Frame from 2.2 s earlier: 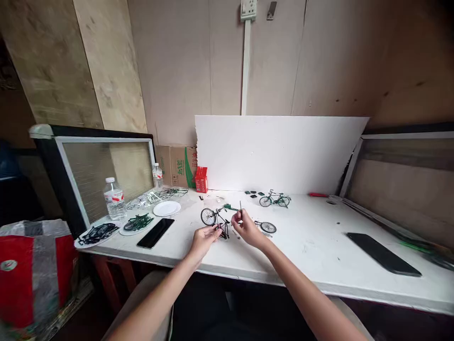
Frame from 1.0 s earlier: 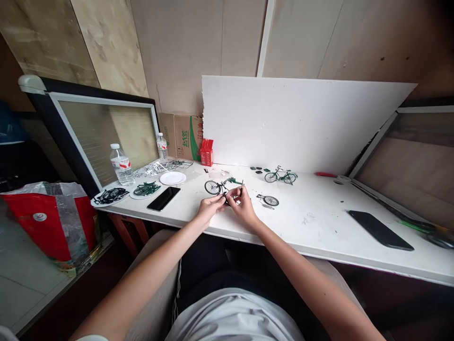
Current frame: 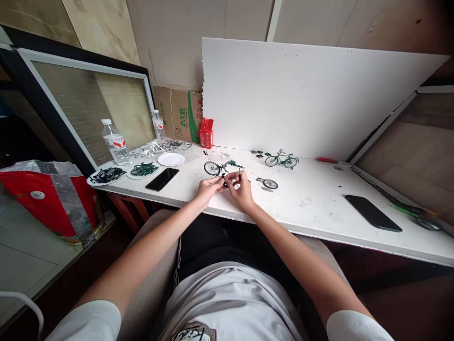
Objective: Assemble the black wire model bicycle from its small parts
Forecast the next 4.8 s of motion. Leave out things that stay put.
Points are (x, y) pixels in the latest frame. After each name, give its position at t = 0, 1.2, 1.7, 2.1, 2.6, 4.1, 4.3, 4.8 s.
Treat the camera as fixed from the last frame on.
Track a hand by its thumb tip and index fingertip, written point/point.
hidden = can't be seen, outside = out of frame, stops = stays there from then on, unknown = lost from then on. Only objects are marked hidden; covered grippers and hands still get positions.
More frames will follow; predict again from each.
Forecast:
left hand: (227, 180)/(226, 177) (228, 180)/(226, 178) (227, 180)/(226, 177) (224, 178)/(220, 174) (221, 176)/(217, 173) (222, 178)/(218, 174) stops
right hand: (227, 179)/(236, 181) (227, 180)/(231, 179) (227, 179)/(234, 180) (246, 168)/(240, 174) (233, 175)/(230, 176) (231, 176)/(229, 177) stops

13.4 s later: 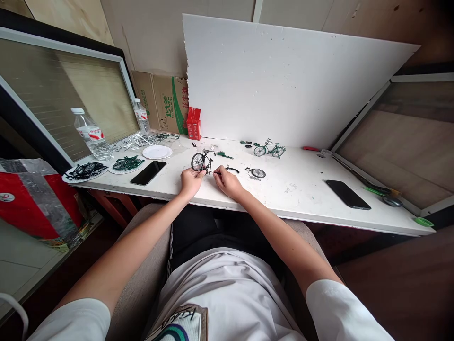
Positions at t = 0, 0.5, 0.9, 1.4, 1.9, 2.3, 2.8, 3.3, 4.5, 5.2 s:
black model bicycle frame with front wheel: (202, 162) (202, 163) (203, 163) (201, 162) (202, 163) (201, 163) (201, 162) (209, 163) (200, 173) (200, 173)
small thin screwdriver: (216, 172) (215, 173) (217, 173) (216, 174) (216, 176) (217, 176) (219, 172) (230, 175) (263, 207) (257, 214)
left hand: (207, 171)/(204, 168) (208, 172)/(205, 168) (209, 172)/(205, 169) (207, 170)/(203, 167) (208, 171)/(203, 168) (208, 172)/(203, 168) (210, 171)/(205, 169) (214, 170)/(210, 169) (215, 234)/(212, 247) (208, 232)/(214, 234)
right hand: (214, 175)/(215, 175) (214, 175)/(216, 177) (215, 174)/(217, 178) (213, 175)/(212, 176) (213, 175)/(211, 178) (212, 175)/(213, 182) (217, 170)/(216, 174) (232, 174)/(229, 178) (265, 211)/(262, 213) (258, 218)/(256, 223)

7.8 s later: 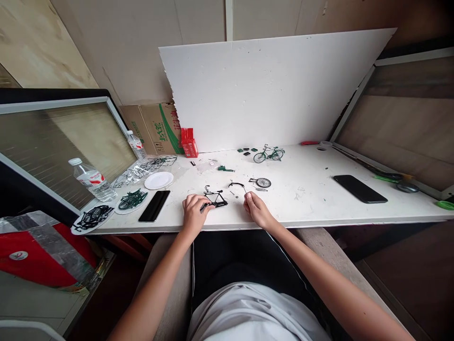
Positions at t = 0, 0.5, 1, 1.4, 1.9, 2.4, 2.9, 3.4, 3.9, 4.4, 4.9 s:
black model bicycle frame with front wheel: (211, 199) (229, 192) (229, 194) stops
small thin screwdriver: (245, 192) (256, 187) (254, 189) stops
left hand: (213, 205)/(211, 204) (231, 202)/(233, 202) (231, 206)/(236, 204) (231, 206)/(235, 205) (232, 208)/(236, 207) (234, 210)/(236, 211) (237, 212)/(236, 213) stops
right hand: (248, 193)/(248, 204) (241, 202)/(252, 198) (241, 202)/(252, 199) (241, 205)/(251, 200) (242, 204)/(251, 201) (240, 205)/(250, 202) (240, 205)/(249, 202) (240, 206)/(249, 203) (239, 206)/(249, 202) (241, 204)/(250, 202) (241, 203)/(251, 201)

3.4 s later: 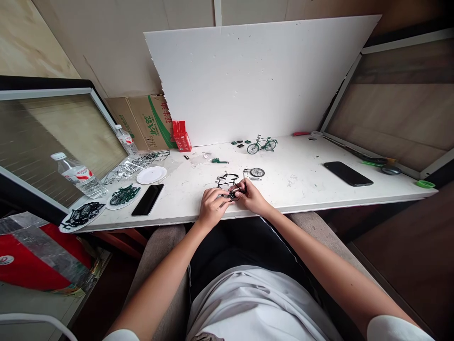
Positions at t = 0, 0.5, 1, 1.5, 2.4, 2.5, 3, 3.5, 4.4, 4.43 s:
black model bicycle frame with front wheel: (223, 185) (224, 186) (224, 185) (224, 186) (223, 186) (223, 186) (223, 187) (223, 188) (214, 183) (214, 183)
left hand: (233, 200)/(231, 202) (233, 201)/(231, 202) (235, 202)/(232, 197) (233, 200)/(232, 199) (234, 201)/(232, 200) (234, 201)/(232, 200) (226, 191)/(208, 174) (225, 189)/(225, 188) (216, 185)/(213, 185) (217, 185)/(214, 185)
right hand: (234, 193)/(244, 190) (233, 194)/(243, 190) (235, 192)/(245, 189) (236, 190)/(245, 189) (235, 191)/(245, 189) (235, 191)/(245, 189) (237, 189)/(247, 188) (236, 188)/(244, 189) (244, 183)/(236, 185) (243, 184)/(235, 184)

